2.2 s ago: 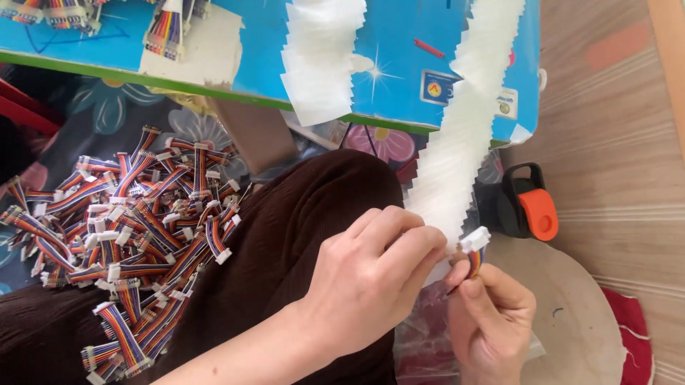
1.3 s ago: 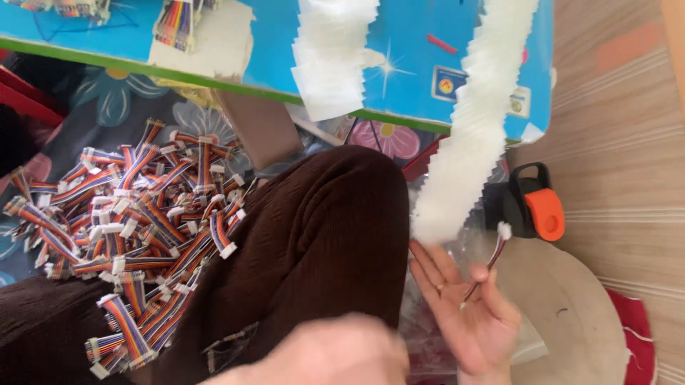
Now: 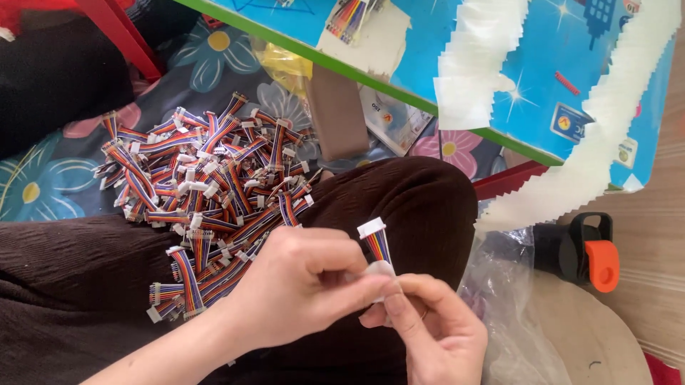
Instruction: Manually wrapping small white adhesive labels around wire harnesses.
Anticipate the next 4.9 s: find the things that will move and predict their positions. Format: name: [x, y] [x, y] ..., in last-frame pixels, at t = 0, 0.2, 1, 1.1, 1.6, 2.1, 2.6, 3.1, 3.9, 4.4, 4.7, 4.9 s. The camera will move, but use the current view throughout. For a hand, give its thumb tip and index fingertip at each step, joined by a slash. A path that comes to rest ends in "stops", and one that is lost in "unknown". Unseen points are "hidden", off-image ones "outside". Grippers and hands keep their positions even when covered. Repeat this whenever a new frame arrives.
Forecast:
multicolored wire harness: [383, 262] [372, 274] [359, 311] [358, 311] [345, 309] [347, 308] [359, 302] [370, 309] [356, 306] [347, 324] [340, 311] [339, 289]
white adhesive label: [379, 274] [368, 281] [358, 299] [355, 307] [346, 311] [346, 306] [358, 302] [370, 309] [356, 305] [347, 324] [342, 312] [342, 291]
left hand: [381, 287]/[350, 296] [377, 242]/[358, 272] [338, 319]/[331, 318] [337, 323]/[345, 318] [322, 314]/[325, 312] [329, 302]/[320, 304] [342, 315]/[355, 293] [363, 320]/[358, 306] [331, 309]/[347, 289] [330, 325]/[330, 316] [333, 318]/[323, 313] [319, 303]/[324, 269]
right hand: [389, 304]/[384, 288] [382, 312]/[382, 301] [362, 324]/[376, 325] [362, 325]/[372, 312] [361, 327]/[356, 313] [355, 327]/[352, 306] [371, 318]/[373, 296] [383, 325]/[379, 304] [367, 320]/[361, 305] [357, 337]/[351, 327] [346, 326]/[341, 312] [354, 311]/[350, 296]

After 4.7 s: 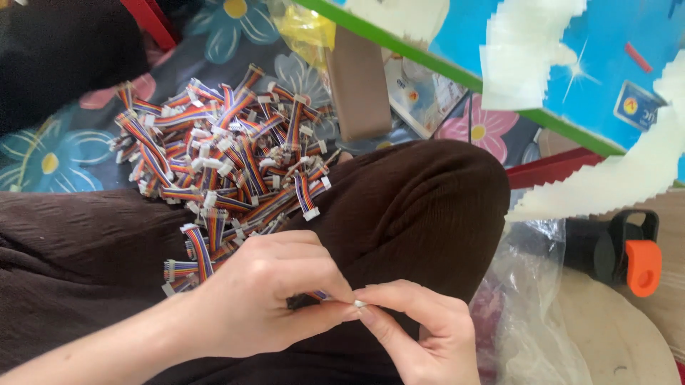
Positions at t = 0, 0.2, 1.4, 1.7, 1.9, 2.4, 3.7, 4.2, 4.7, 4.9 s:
multicolored wire harness: [356, 303] [356, 280] hidden hidden hidden hidden hidden hidden hidden hidden
white adhesive label: [359, 304] [358, 282] hidden hidden hidden hidden hidden hidden hidden hidden
multicolored wire harness: [303, 195] [303, 195] [292, 216] [327, 227] [328, 235] [328, 244] [590, 267] [603, 275] [582, 309] [512, 302]
white adhesive label: hidden hidden hidden hidden hidden hidden [583, 254] [585, 269] [486, 302] [477, 288]
left hand: [350, 311]/[340, 306] [336, 295]/[341, 259] [289, 226]/[288, 226] [346, 205]/[347, 229] [342, 207]/[357, 222] [332, 203]/[346, 205] [573, 233]/[584, 231] [561, 256]/[583, 246] [469, 294]/[476, 283] [467, 301]/[503, 223]
right hand: [362, 318]/[357, 303] [369, 302]/[366, 287] [378, 228]/[378, 195] [340, 246]/[307, 246] [343, 243]/[314, 242] [336, 256]/[315, 264] [575, 285]/[561, 277] [587, 296]/[568, 292] [564, 326]/[546, 328] [513, 322]/[497, 328]

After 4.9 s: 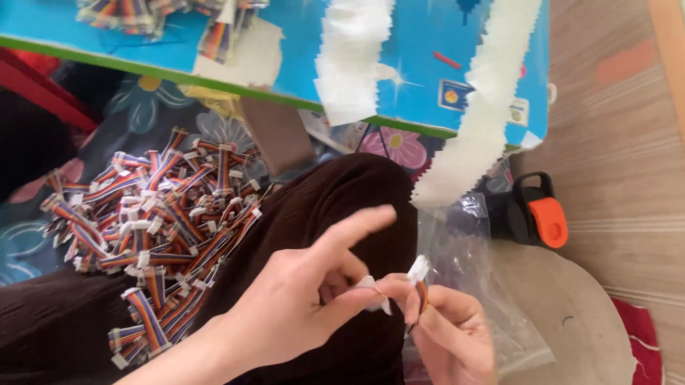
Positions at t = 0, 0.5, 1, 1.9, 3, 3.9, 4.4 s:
multicolored wire harness: [422, 297] [360, 271] [337, 267] [311, 316] [280, 316] [273, 329] [279, 329]
white adhesive label: [375, 292] [339, 294] [334, 285] [308, 313] [278, 317] [273, 329] [280, 328]
left hand: [372, 306]/[384, 228] [352, 296]/[328, 313] [340, 271]/[318, 292] [280, 334]/[284, 331] [247, 345]/[246, 319] [251, 339]/[244, 323] [246, 334]/[245, 330]
right hand: [427, 316]/[413, 325] [363, 302]/[351, 283] [353, 308]/[351, 294] [320, 329]/[320, 308] [315, 326]/[303, 307] [297, 339]/[289, 325] [296, 342]/[293, 319]

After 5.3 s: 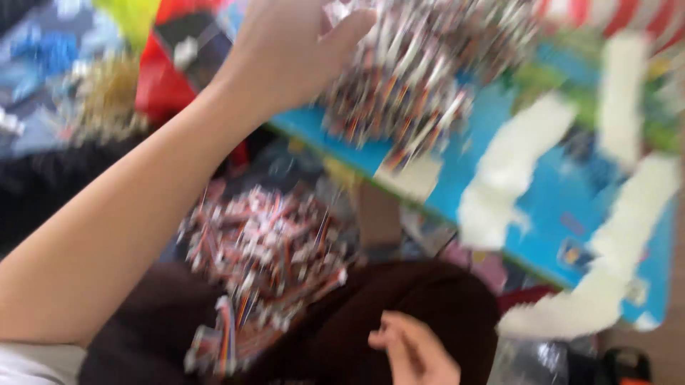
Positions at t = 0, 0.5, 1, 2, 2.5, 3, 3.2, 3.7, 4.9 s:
multicolored wire harness: hidden [292, 228] [363, 339] [461, 334] [459, 330] [469, 328] [489, 322] [470, 314] [437, 314]
white adhesive label: [482, 231] [482, 231] [482, 231] [570, 210] [553, 211] [565, 242] [564, 299] [453, 311] [443, 302]
left hand: [359, 30]/[334, 34] [300, 263]/[294, 261] [359, 329]/[373, 331] [534, 176]/[528, 181] [531, 178]/[512, 178] [491, 245]/[478, 247] [494, 301]/[483, 299] [422, 315]/[421, 323] [426, 284]/[405, 309]
right hand: [390, 339]/[388, 324] [383, 319]/[374, 307] [364, 347]/[344, 357] [461, 344]/[446, 325] [458, 341]/[444, 322] [466, 339]/[457, 316] [488, 335]/[472, 318] [469, 328]/[450, 306] [441, 338]/[447, 334]

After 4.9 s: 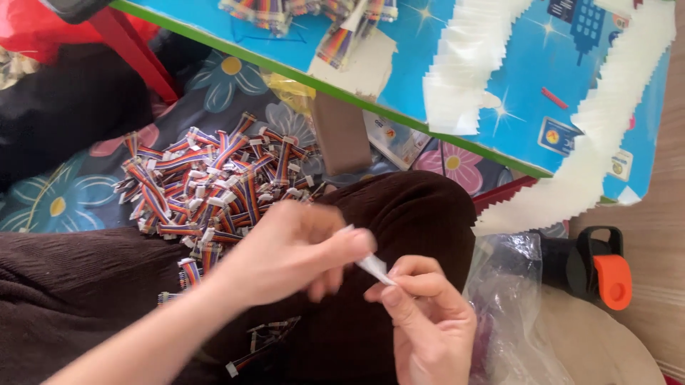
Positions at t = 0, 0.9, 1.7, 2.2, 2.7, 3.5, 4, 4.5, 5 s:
multicolored wire harness: [380, 274] [352, 307] [338, 304] [351, 303] hidden hidden hidden hidden hidden
white adhesive label: [372, 266] [348, 305] [338, 304] [349, 303] hidden hidden hidden hidden hidden
multicolored wire harness: hidden hidden hidden hidden hidden [288, 282] [340, 310] [544, 260] [560, 276]
left hand: [362, 244]/[344, 274] [334, 329]/[335, 319] [322, 304]/[318, 304] [338, 316]/[347, 293] outside [279, 259]/[263, 275] [349, 320]/[341, 323] [486, 275]/[500, 266] [537, 247]/[543, 239]
right hand: [388, 297]/[394, 292] [364, 326]/[361, 313] [342, 321]/[346, 303] [372, 318]/[371, 307] [368, 273]/[362, 252] [298, 284]/[270, 286] [347, 330]/[322, 342] [537, 273]/[528, 272] [552, 298]/[535, 289]

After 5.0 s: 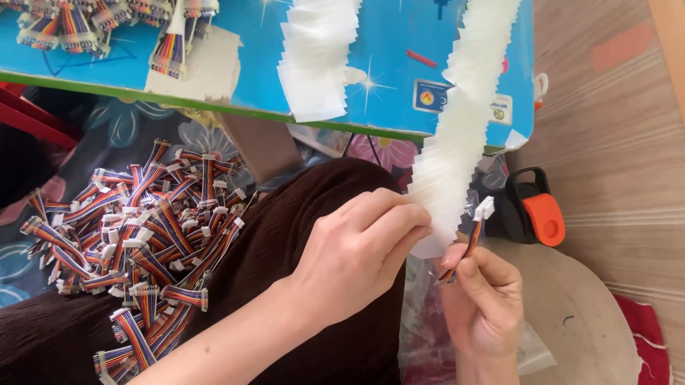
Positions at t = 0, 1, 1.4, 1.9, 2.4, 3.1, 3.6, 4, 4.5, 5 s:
multicolored wire harness: [473, 242] [419, 308] [404, 270] [360, 283] [340, 285] [303, 335] [288, 340] [281, 336] [276, 335] hidden
white adhesive label: [429, 242] [367, 329] [343, 294] [335, 294] [328, 291] [306, 326] [289, 339] [281, 336] hidden hidden
left hand: [422, 226]/[422, 219] [360, 327]/[349, 315] [332, 314]/[330, 319] [342, 298]/[318, 316] [323, 266]/[314, 286] [279, 353]/[253, 357] [259, 347]/[250, 349] [265, 339]/[251, 343] [267, 351]/[240, 351] [61, 95]/[79, 140]
right hand: [470, 265]/[452, 261] [426, 324]/[413, 341] [403, 298]/[384, 284] [369, 323]/[353, 291] [351, 317]/[355, 305] [313, 352]/[327, 339] [312, 353]/[305, 341] [299, 346]/[292, 333] [295, 353]/[289, 340] [298, 297]/[284, 266]

